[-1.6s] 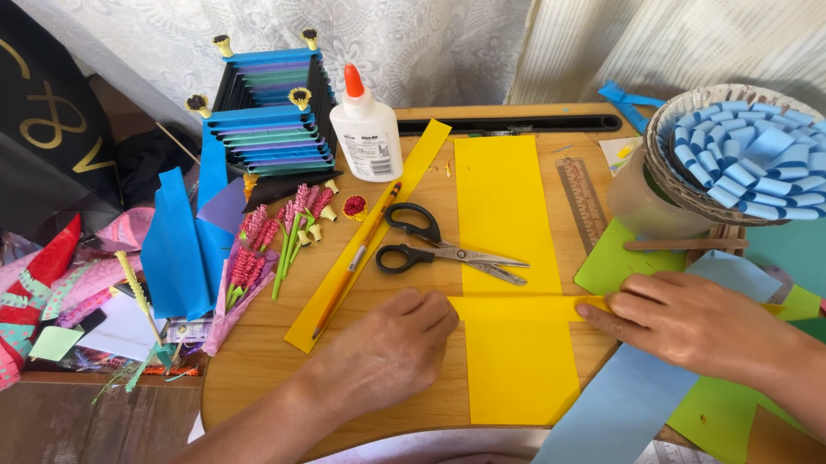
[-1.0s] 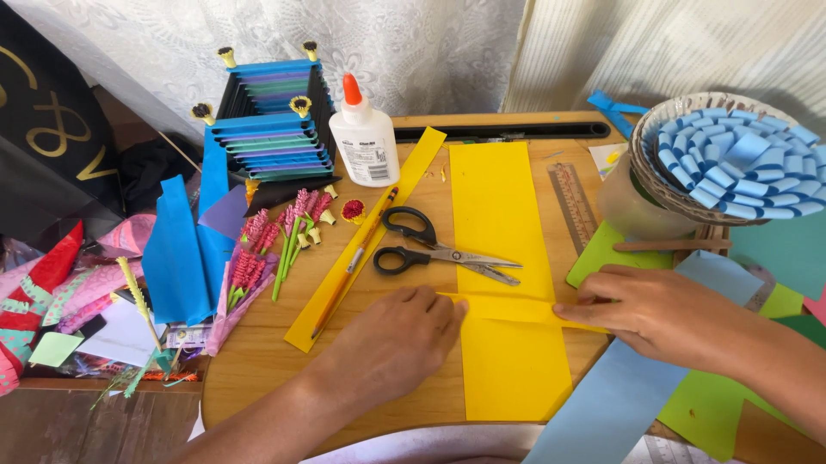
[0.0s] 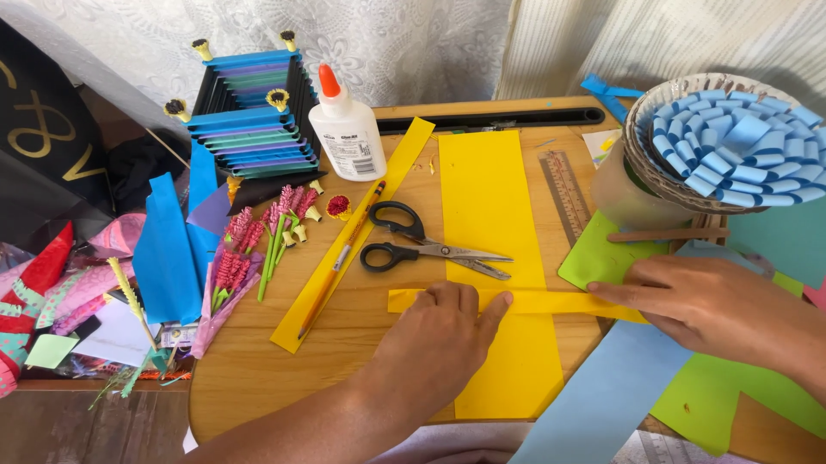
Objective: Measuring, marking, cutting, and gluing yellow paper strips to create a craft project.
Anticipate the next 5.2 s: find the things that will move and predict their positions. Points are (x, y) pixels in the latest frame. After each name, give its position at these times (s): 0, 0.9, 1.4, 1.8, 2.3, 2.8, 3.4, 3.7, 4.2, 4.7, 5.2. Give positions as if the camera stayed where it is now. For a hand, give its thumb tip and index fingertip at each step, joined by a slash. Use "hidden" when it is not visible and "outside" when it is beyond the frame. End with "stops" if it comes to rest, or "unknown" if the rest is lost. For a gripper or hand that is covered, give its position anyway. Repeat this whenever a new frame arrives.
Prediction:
folded yellow paper strip: (552, 303) (548, 303) (549, 303) (547, 302) (570, 301) (569, 302) (523, 307) (497, 285) (468, 221) (427, 255) (390, 250)
left hand: (467, 328)/(508, 294) (463, 332)/(503, 296) (462, 332)/(503, 296) (476, 337)/(496, 300) (530, 326)/(560, 295) (513, 324)/(554, 295) (479, 302)/(482, 300) (500, 276)/(508, 267) (463, 226)/(451, 217) (375, 163)/(379, 155) (317, 151)/(319, 144)
right hand: (641, 304)/(593, 291) (679, 296)/(619, 291) (706, 296)/(601, 299) (698, 285)/(602, 299) (686, 293)/(615, 290) (722, 308)/(679, 297) (681, 313)/(645, 297) (637, 215)/(635, 187) (456, 131)/(455, 87) (393, 209)/(404, 113) (354, 177)/(360, 139)

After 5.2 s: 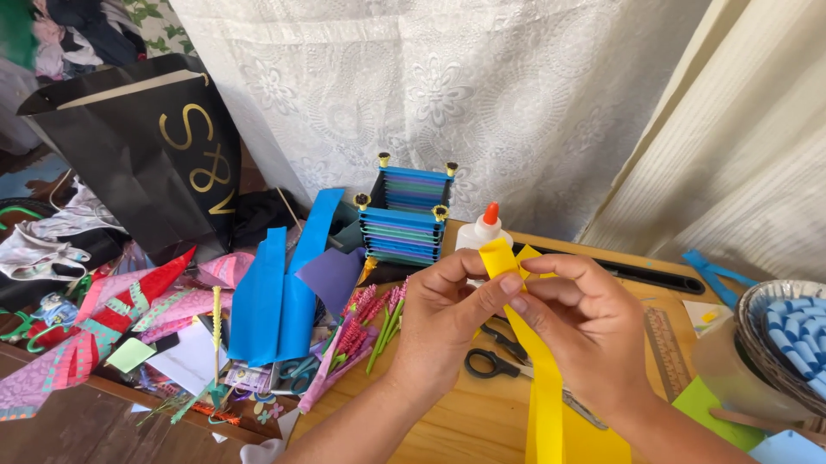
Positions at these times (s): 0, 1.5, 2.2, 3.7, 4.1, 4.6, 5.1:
folded yellow paper strip: (546, 374) (660, 323) (636, 303) (617, 304) (620, 307) (626, 312) (648, 289)
left hand: (514, 281)/(512, 274) (658, 184)/(633, 203) (624, 172)/(597, 193) (622, 174)/(592, 194) (605, 158)/(588, 192) (593, 150)/(588, 168) (651, 217)/(625, 176)
right hand: (514, 300)/(526, 271) (643, 269)/(706, 158) (618, 277)/(657, 182) (616, 311)/(604, 243) (618, 311)/(602, 242) (624, 308)/(607, 233) (655, 271)/(657, 186)

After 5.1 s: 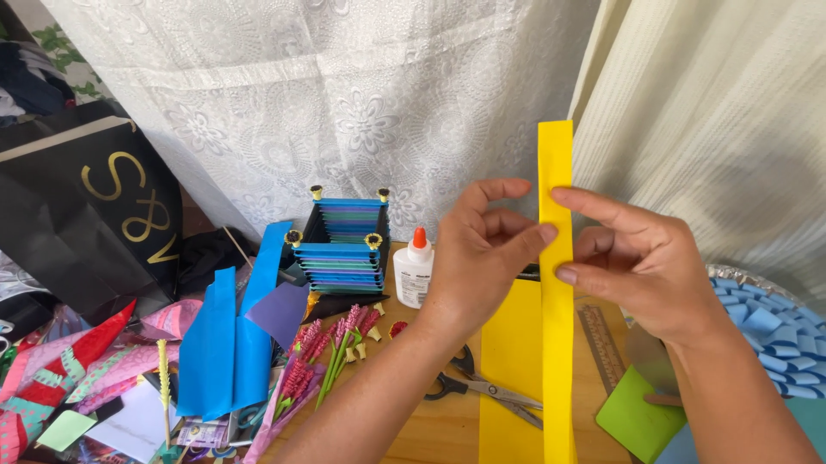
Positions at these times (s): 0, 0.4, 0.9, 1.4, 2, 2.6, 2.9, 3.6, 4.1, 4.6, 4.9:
folded yellow paper strip: (558, 294) (564, 286) (564, 283) (569, 278) (592, 256) (614, 205) (591, 174) (420, 318) (362, 289) (375, 310) (388, 305)
small red and yellow paper flower: (399, 331) (399, 331) (399, 331) (399, 331) (399, 331) (399, 331) (399, 331) (399, 331) (400, 326) (488, 277) (505, 272)
left hand: (549, 227)/(526, 191) (562, 250)/(539, 199) (567, 256)/(543, 203) (572, 265)/(549, 216) (582, 285)/(562, 239) (570, 297)/(558, 260) (532, 303)/(517, 271) (418, 266)/(426, 268) (358, 297)/(371, 273) (402, 309)/(425, 292) (410, 298)/(420, 283)
right hand: (562, 277)/(555, 197) (576, 270)/(571, 182) (579, 273)/(576, 170) (587, 270)/(590, 159) (613, 241)/(641, 135) (619, 217)/(620, 182) (560, 250)/(563, 191) (436, 373)/(405, 336) (403, 341)/(386, 317) (504, 294)/(495, 264) (530, 277)/(504, 255)

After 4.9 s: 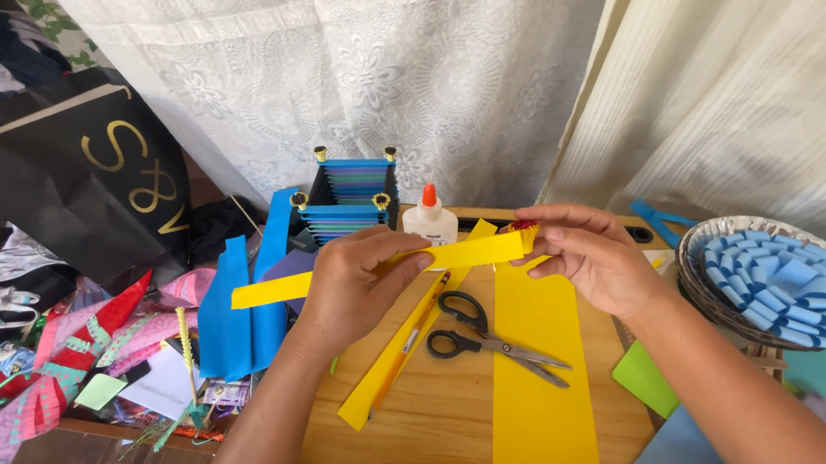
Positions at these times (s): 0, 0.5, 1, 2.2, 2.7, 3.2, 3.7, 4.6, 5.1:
folded yellow paper strip: (400, 267) (393, 264) (382, 267) (368, 256) (371, 263) (367, 264) (370, 263) (335, 294) (485, 297)
small red and yellow paper flower: (521, 229) (508, 238) (510, 239) (519, 263) (518, 255) (512, 253) (514, 254) (421, 287) (415, 290)
left hand: (422, 258)/(433, 243) (418, 258)/(427, 247) (419, 257)/(425, 250) (424, 265)/(428, 248) (427, 265)/(434, 258) (426, 262)/(430, 256) (425, 262)/(431, 257) (414, 250)/(414, 248) (501, 269)/(507, 243)
right hand: (549, 233)/(520, 212) (534, 256)/(510, 223) (513, 272)/(506, 226) (528, 288)/(516, 249) (526, 283)/(513, 243) (532, 268)/(508, 235) (518, 286)/(507, 240) (406, 301)/(421, 292) (534, 260)/(528, 270)

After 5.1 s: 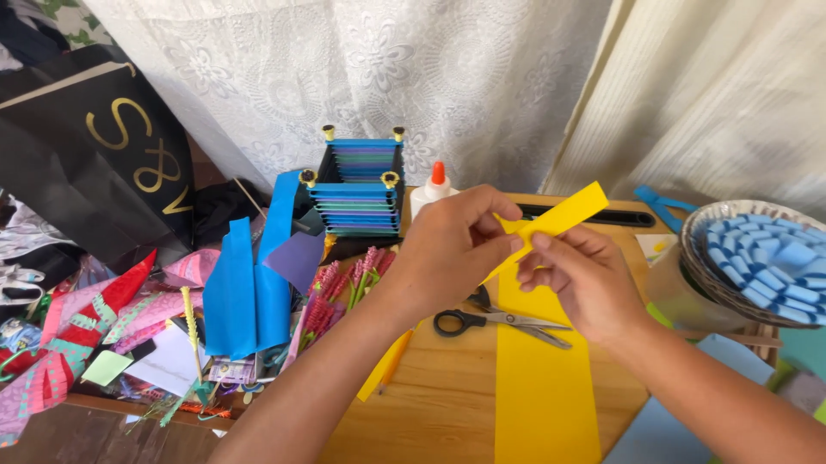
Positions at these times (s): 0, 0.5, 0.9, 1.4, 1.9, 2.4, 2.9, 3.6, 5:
folded yellow paper strip: (497, 262) (657, 273) (598, 320) (581, 339) (582, 345) (582, 345) (578, 343) (532, 341) (554, 347)
small red and yellow paper flower: (438, 281) (452, 300) stops
black-handled scissors: (498, 317) (498, 317) (502, 319) (488, 327) (474, 335) (487, 336) stops
white glue bottle with orange tip: (434, 197) (434, 197) (434, 197) (434, 197) (434, 197) (434, 197) (441, 209) (450, 229) (496, 205)
left hand: (508, 243)/(515, 219) (489, 341)/(508, 336) (511, 316)/(514, 327) (528, 324)/(537, 316) (555, 357)/(540, 350) (456, 214)/(408, 128) (456, 220)/(417, 149) (455, 254)/(458, 216) (513, 209)/(494, 181)
right hand: (539, 238)/(533, 248) (718, 199)/(713, 201) (600, 220)/(605, 231) (575, 259)/(591, 245) (590, 283)/(589, 213) (579, 311)/(562, 297) (565, 322)/(535, 295) (532, 346)/(517, 304) (546, 347)/(537, 289)

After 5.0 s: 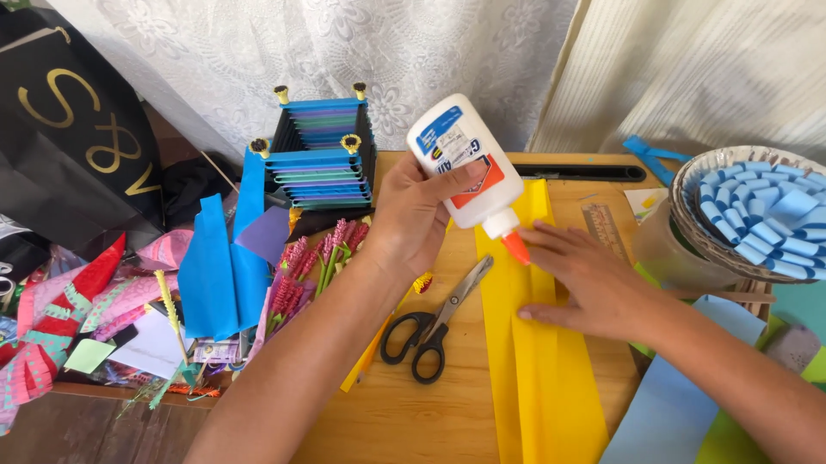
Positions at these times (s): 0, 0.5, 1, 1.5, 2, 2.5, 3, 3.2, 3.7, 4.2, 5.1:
folded yellow paper strip: (527, 322) (532, 302) (533, 294) (526, 275) (524, 275) (524, 274) (526, 273) (531, 267) (547, 290) (545, 309) (541, 293)
white glue bottle with orange tip: (466, 168) (486, 276) (506, 317) (511, 336) (513, 340) (515, 343) (510, 331) (509, 324) (507, 293) (514, 258) (517, 188)
left hand: (482, 171)/(463, 140) (513, 294)/(496, 246) (519, 345)/(514, 289) (521, 370)/(528, 329) (518, 372)/(523, 331) (519, 373)/(528, 328) (519, 362)/(529, 321) (520, 354)/(527, 314) (525, 321)/(525, 283) (534, 285)/(532, 250) (539, 210)/(533, 178)
right hand: (525, 317)/(516, 256) (510, 353)/(511, 278) (511, 383)/(497, 300) (519, 393)/(507, 297) (521, 389)/(520, 289) (523, 385)/(521, 286) (524, 401)/(507, 295) (521, 402)/(507, 292) (520, 403)/(510, 292) (524, 404)/(511, 278) (518, 407)/(531, 272)

